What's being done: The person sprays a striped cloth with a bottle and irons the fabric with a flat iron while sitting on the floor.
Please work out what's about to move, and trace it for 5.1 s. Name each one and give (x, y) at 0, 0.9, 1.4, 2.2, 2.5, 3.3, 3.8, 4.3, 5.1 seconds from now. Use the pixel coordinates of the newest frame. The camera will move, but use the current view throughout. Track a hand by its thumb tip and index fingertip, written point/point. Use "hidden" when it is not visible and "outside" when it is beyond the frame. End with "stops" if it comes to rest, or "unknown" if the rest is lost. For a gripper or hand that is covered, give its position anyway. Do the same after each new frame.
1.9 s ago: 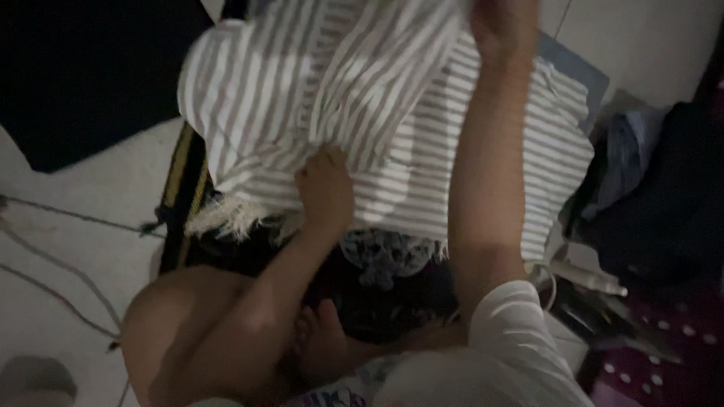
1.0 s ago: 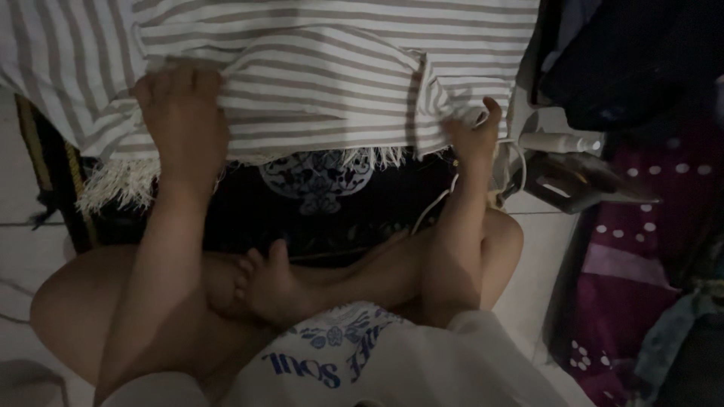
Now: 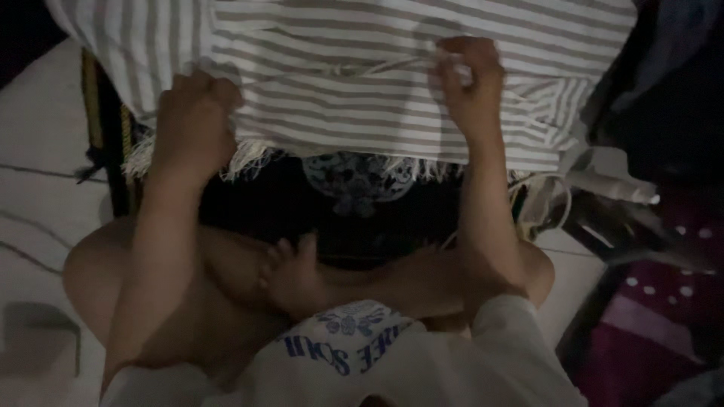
white and beige striped garment: (345, 68) (342, 71) (345, 68) (343, 70) (344, 71) (344, 59) (345, 55) (345, 56) (335, 83)
left hand: (215, 129)/(234, 104) (201, 99)/(197, 101) (231, 85)/(241, 70) (234, 121)/(210, 97) (224, 118)/(199, 100) (329, 50)/(330, 28) (331, 17)/(325, 8) (354, 33)/(361, 13) (295, 152)/(308, 99)
right hand: (445, 58)/(444, 50) (337, 16)/(349, 21) (350, 39)/(358, 27) (348, 37)/(353, 19) (345, 14)/(357, 19) (565, 74)/(590, 70) (559, 59)/(586, 53) (509, 53)/(560, 32) (446, 170)/(454, 123)

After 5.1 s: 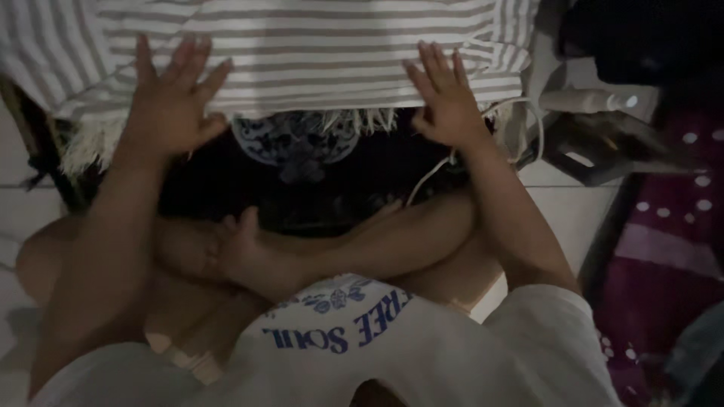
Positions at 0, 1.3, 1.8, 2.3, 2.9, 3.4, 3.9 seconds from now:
white and beige striped garment: (283, 51) (276, 71) (281, 78) (279, 69) (302, 67) stops
corded flat iron: (611, 147) (611, 147) (611, 147) (611, 147) (611, 147) (637, 136) (721, 37)
left hand: (235, 124)/(235, 64) (154, 129)/(175, 93) (160, 156)/(185, 109) (365, 108)/(357, 63) (381, 103)/(367, 60) (330, 105)/(322, 68) (284, 102)/(265, 67)
right hand: (402, 121)/(400, 67) (467, 121)/(440, 86) (453, 136)/(432, 98) (394, 94)/(418, 49) (575, 173)/(598, 183) (609, 149)/(625, 141) (654, 74)/(690, 34)

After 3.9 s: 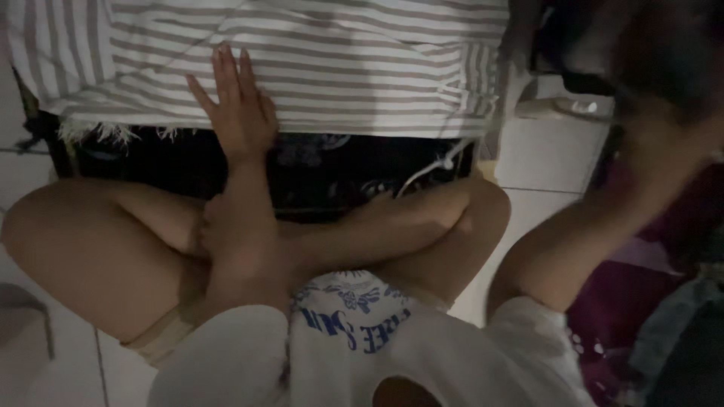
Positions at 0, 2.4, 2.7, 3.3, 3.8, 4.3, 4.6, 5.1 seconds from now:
white and beige striped garment: (266, 62) (266, 62) (266, 62) (266, 62) (306, 50) (307, 35) (322, 33) (311, 47)
corded flat iron: (662, 57) hidden (391, 51) (374, 67) (309, 53) (282, 67) (220, 69) (331, 34)
left hand: (259, 88)/(240, 50) (257, 84)/(239, 44) (254, 87)/(233, 47) (249, 69)/(230, 35) (165, 92)/(142, 79) (147, 83)/(122, 87) (122, 94)/(53, 55) (107, 86)/(61, 54)

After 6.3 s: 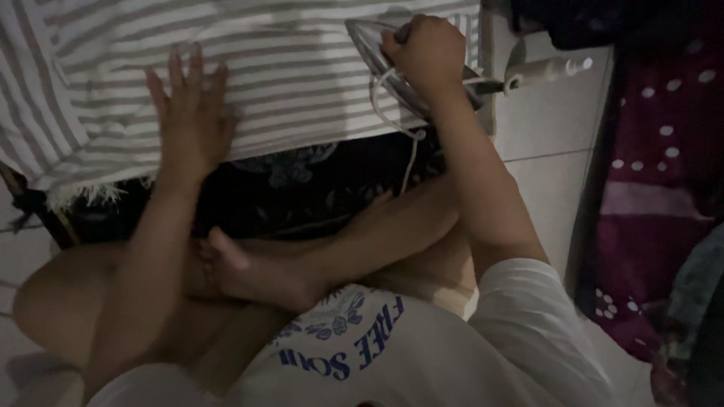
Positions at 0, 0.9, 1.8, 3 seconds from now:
white and beige striped garment: (243, 68) (243, 68) (241, 45) (229, 46)
corded flat iron: (409, 70) (291, 29) (132, 53) (85, 34)
left hand: (236, 110)/(217, 63) (157, 91)/(92, 35) outside outside
right hand: (387, 33)/(408, 39) (259, 21)/(298, 14) (90, 64)/(131, 44) (23, 13)/(96, 7)

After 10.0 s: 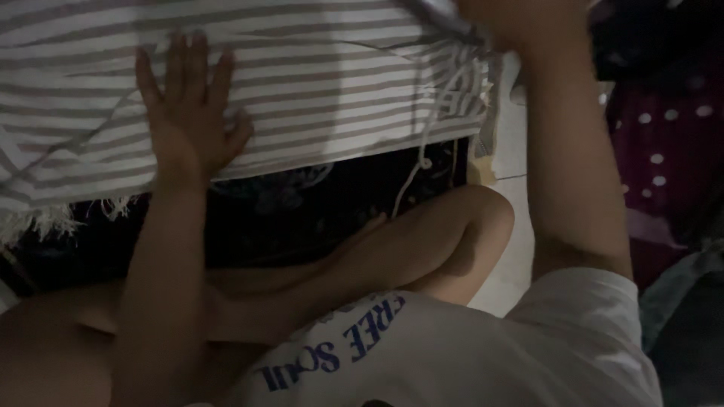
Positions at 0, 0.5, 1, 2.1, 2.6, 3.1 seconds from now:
white and beige striped garment: (238, 79) (238, 79) (238, 79) (238, 79) (238, 79) outside
corded flat iron: hidden (416, 64) (489, 83) (574, 171) (569, 154) (569, 154)
left hand: (250, 111)/(227, 48) (244, 115)/(213, 57) (358, 142)/(358, 119) (547, 217)/(552, 194) (405, 131)/(404, 121) outside

